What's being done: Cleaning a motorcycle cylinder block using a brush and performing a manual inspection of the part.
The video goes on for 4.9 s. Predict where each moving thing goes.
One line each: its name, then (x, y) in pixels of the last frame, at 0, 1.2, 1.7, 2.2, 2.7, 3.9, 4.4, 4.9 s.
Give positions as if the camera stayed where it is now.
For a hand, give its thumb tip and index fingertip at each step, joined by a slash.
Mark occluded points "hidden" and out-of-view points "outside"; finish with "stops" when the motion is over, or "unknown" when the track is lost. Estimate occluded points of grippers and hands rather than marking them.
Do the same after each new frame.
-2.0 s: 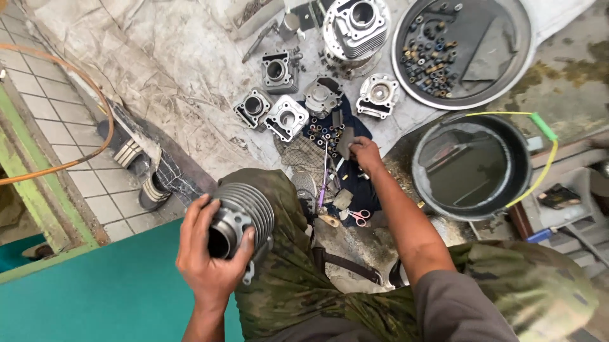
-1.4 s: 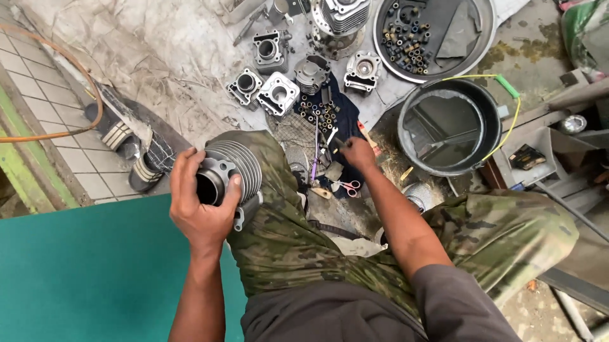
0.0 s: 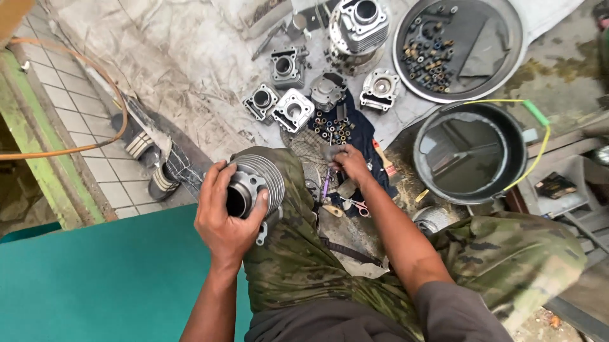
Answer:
finned metal cylinder block: (252, 190) (268, 189) stops
small gray sandpaper piece: (333, 153) (317, 163) (307, 180) (302, 190) (309, 181) (300, 165) (305, 182) (306, 182)
left hand: (266, 189)/(235, 168) (281, 184)/(252, 160) (286, 184)/(257, 160) (285, 180)/(257, 157) (284, 182)/(255, 159) (284, 182)/(248, 157) stops
right hand: (333, 157)/(334, 150) (316, 166)/(328, 136) (307, 180)/(310, 173) (303, 185)/(303, 181) (312, 177)/(312, 174) (298, 171)/(298, 163) (313, 182)/(312, 168) (310, 183)/(310, 171)

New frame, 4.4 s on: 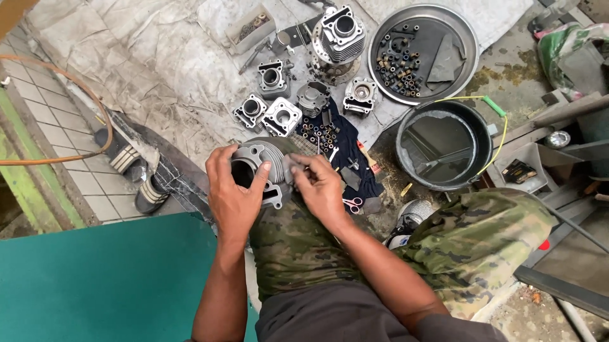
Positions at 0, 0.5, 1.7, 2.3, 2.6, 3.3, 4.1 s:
small gray sandpaper piece: (289, 168) (290, 168) (282, 147) (287, 165) (283, 136) (284, 167) (285, 164)
right hand: (297, 169)/(294, 155) (294, 169)/(293, 158) (280, 152)/(279, 142) (288, 170)/(288, 161) (284, 137)/(282, 129) (284, 172)/(282, 162) (287, 168)/(285, 160)

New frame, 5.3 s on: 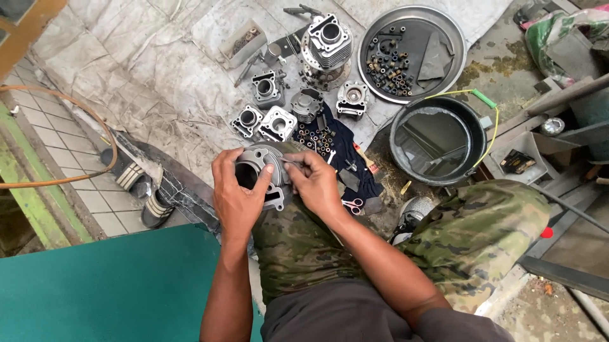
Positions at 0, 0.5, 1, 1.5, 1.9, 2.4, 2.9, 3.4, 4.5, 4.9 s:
small gray sandpaper piece: (286, 166) (289, 171) (280, 152) (284, 164) (282, 167) (282, 159) (288, 159) (282, 166) (302, 169) (309, 166)
right hand: (287, 167)/(286, 155) (293, 172)/(290, 163) (273, 157)/(275, 149) (283, 169)/(282, 163) (280, 171)/(278, 166) (283, 171)/(282, 155) (290, 164)/(291, 154) (279, 170)/(282, 166) (301, 169)/(308, 165) (305, 171)/(311, 168)

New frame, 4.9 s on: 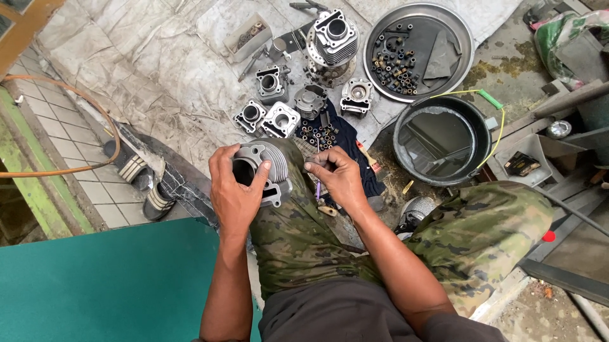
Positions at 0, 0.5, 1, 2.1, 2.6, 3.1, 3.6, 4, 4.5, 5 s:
small gray sandpaper piece: (311, 161) (306, 170) (282, 160) (265, 139) (279, 172) (275, 156) (270, 139) (266, 135) hidden hidden
right hand: (306, 167)/(313, 163) (305, 170)/(307, 163) (292, 181)/(279, 166) (278, 161)/(265, 138) (280, 206)/(277, 171) (283, 188)/(278, 163) (279, 161)/(270, 138) (276, 160)/(266, 136) (286, 183)/(278, 154) (275, 174)/(271, 143)

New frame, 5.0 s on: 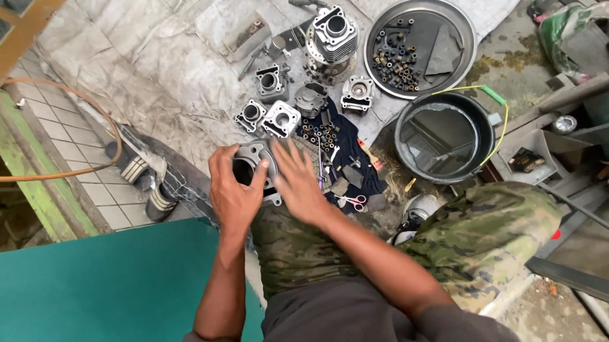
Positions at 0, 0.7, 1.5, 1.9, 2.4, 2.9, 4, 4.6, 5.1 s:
finned metal cylinder block: (255, 169) (254, 167) (256, 169) (254, 169) (256, 169) (257, 171) (243, 173) (247, 178) (259, 185)
small gray sandpaper piece: hidden hidden hidden hidden hidden (287, 174) (268, 183) (257, 145) (271, 152)
left hand: (268, 162)/(238, 145) (264, 158)/(235, 144) (270, 161)/(239, 145) (267, 159)/(238, 144) (266, 160)/(238, 144) (265, 163)/(239, 148) (235, 171)/(221, 153) (257, 168)/(234, 153) (277, 191)/(258, 156)
right hand: (274, 175)/(270, 143) (285, 196)/(278, 168) (278, 191)/(277, 157) (276, 188)/(273, 154) (280, 170)/(272, 143) (291, 200)/(286, 174) (266, 234)/(265, 193) (265, 174)/(260, 145) (286, 181)/(272, 154)

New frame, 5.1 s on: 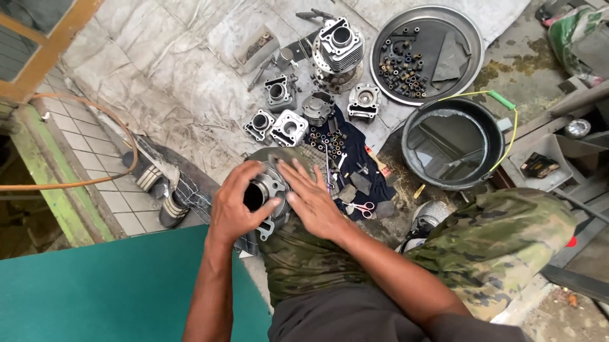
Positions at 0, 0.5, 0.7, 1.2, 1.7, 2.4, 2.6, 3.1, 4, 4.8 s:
finned metal cylinder block: (264, 195) (261, 195) (259, 192) (259, 197) (263, 197) (264, 195) (268, 195) (268, 195) (270, 199) (254, 204)
small gray sandpaper piece: (276, 162) hidden hidden hidden (261, 159) hidden hidden hidden (298, 187) hidden
left hand: (281, 201)/(263, 166) (270, 194)/(243, 163) (265, 195)/(238, 163) (268, 197)/(248, 163) (275, 198)/(254, 164) (273, 195)/(252, 163) (279, 196)/(257, 162) (278, 198)/(258, 162) (282, 217)/(252, 176) (269, 207)/(240, 182)
right hand: (290, 192)/(277, 164) (286, 187)/(269, 165) (291, 213)/(277, 185) (289, 193)/(272, 167) (284, 178)/(264, 158) (298, 197)/(284, 172) (299, 190)/(285, 167) (303, 216)/(293, 187) (299, 219)/(296, 186) (278, 200)/(267, 172)

